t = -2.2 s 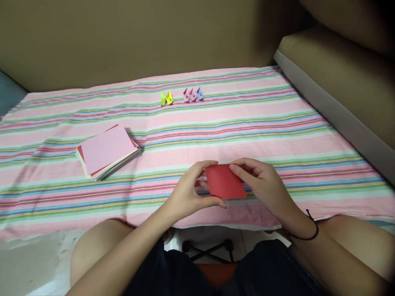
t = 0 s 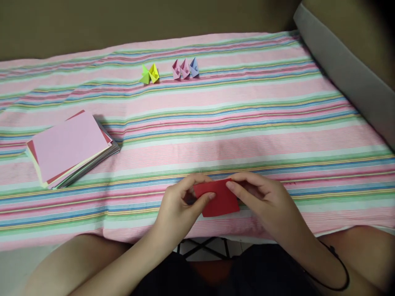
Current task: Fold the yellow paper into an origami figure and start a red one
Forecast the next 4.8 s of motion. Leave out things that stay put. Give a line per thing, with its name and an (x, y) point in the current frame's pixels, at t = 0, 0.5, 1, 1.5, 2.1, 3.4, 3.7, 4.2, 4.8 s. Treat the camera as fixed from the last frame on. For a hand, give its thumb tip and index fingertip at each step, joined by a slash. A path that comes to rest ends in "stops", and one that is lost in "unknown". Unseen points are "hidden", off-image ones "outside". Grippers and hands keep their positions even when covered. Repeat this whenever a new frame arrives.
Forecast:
red folded paper: (218, 198) (221, 203) (221, 181) stops
left hand: (215, 193)/(213, 183) (216, 191)/(217, 191) (201, 181)/(203, 183) (212, 205)/(215, 183) (211, 196)/(216, 185) (208, 187)/(214, 175) (220, 203)/(221, 175) (207, 183)/(215, 173) (204, 182)/(213, 179)
right hand: (228, 184)/(224, 185) (229, 185)/(226, 188) (242, 184)/(236, 186) (240, 190)/(227, 187) (235, 193)/(226, 187) (229, 194)/(228, 194) (230, 194)/(230, 194) (245, 187)/(224, 192) (228, 199)/(234, 197)

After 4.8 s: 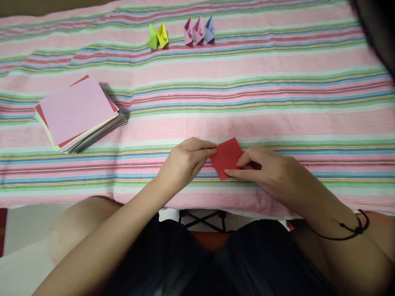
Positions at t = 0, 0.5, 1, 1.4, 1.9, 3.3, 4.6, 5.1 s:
left hand: (210, 156)/(220, 154) (211, 154)/(221, 153) (211, 156)/(221, 155) (211, 156)/(220, 155) (210, 156)/(220, 156) (215, 162)/(213, 146) (211, 146)/(209, 140) (204, 148)/(209, 140)
right hand: (233, 174)/(239, 173) (232, 172)/(237, 171) (236, 176)/(231, 174) (238, 175)/(229, 174) (239, 174)/(225, 174) (217, 175)/(227, 175) (217, 173)/(216, 148) (217, 173)/(217, 148)

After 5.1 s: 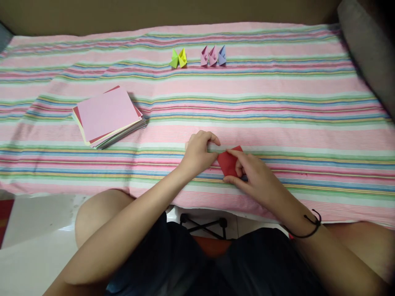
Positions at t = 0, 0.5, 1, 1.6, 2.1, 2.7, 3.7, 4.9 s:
red folded paper: (230, 162) (230, 163) (233, 162) (231, 166) (231, 163) (231, 162) (237, 163) (234, 153)
left hand: (213, 153)/(218, 146) (224, 168)/(227, 163) (229, 172)/(234, 155) (230, 166)/(241, 151) (231, 180)/(239, 147) (232, 173)/(228, 152) (235, 183)/(231, 151) (226, 153)/(221, 143)
right hand: (224, 176)/(226, 153) (224, 174)/(229, 145) (224, 177)/(237, 175) (237, 167)/(242, 167) (240, 174)/(238, 165) (235, 166)/(222, 153) (256, 151)/(246, 146) (245, 153)/(243, 147)

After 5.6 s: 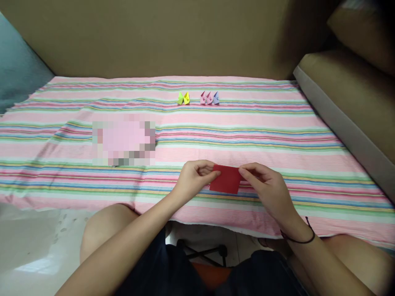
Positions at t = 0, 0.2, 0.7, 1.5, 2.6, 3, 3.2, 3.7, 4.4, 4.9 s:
red folded paper: (226, 178) (224, 178) (225, 182) (234, 185) (250, 170) (236, 167) (237, 171) (232, 184) (226, 184) (224, 183)
left hand: (224, 174)/(221, 171) (224, 170)/(222, 171) (224, 172)/(224, 173) (220, 165)/(221, 165) (223, 192)/(230, 186) (233, 189)/(231, 169) (230, 179)/(226, 175) (229, 177)/(230, 182) (219, 176)/(216, 185) (218, 191)/(223, 182)
right hand: (240, 170)/(238, 173) (242, 172)/(239, 172) (238, 175)/(238, 178) (242, 170)/(243, 167) (253, 163)/(241, 162) (240, 185)/(231, 182) (240, 181)/(239, 171) (239, 178)/(236, 172) (240, 177)/(238, 168) (230, 195)/(220, 185)

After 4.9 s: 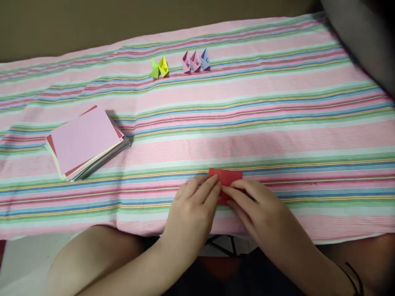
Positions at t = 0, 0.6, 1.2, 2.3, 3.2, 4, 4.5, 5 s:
red folded paper: (224, 184) (225, 186) (224, 185) (226, 199) (230, 200) stops
left hand: (217, 197)/(223, 183) (218, 194)/(223, 172) (215, 200)/(217, 182) (217, 193)/(218, 175) (223, 187)/(222, 188) (223, 189)/(225, 185) (223, 187)/(222, 189) (221, 188)/(223, 185)
right hand: (233, 200)/(220, 188) (231, 198)/(230, 190) (233, 196)/(226, 172) (238, 185)/(235, 188) (235, 183)/(230, 186) (235, 183)/(232, 187) stops

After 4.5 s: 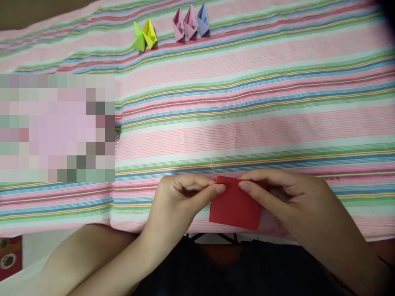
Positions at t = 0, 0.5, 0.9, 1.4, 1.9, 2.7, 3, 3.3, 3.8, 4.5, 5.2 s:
red folded paper: (237, 203) (235, 205) (236, 203) (233, 198) (234, 206) (242, 236) (246, 240) (242, 241) (244, 215) (241, 196) (232, 182)
left hand: (226, 187)/(225, 190) (223, 189)/(226, 186) (220, 184)/(225, 182) (215, 179)/(217, 180) (222, 187)/(223, 185) (241, 202)/(219, 174) (239, 203)/(219, 179) (238, 202)/(220, 178) (234, 198)/(221, 180) (226, 187)/(221, 182) (211, 167)/(217, 162)
right hand: (242, 183)/(236, 187) (243, 185)/(236, 190) (240, 187)/(233, 185) (240, 189)/(235, 170) (235, 196)/(228, 176) (232, 191)/(238, 204) (244, 188)/(244, 210) (234, 193)/(242, 207) (246, 178)/(244, 185) (246, 161)/(245, 170) (235, 155)/(238, 158)

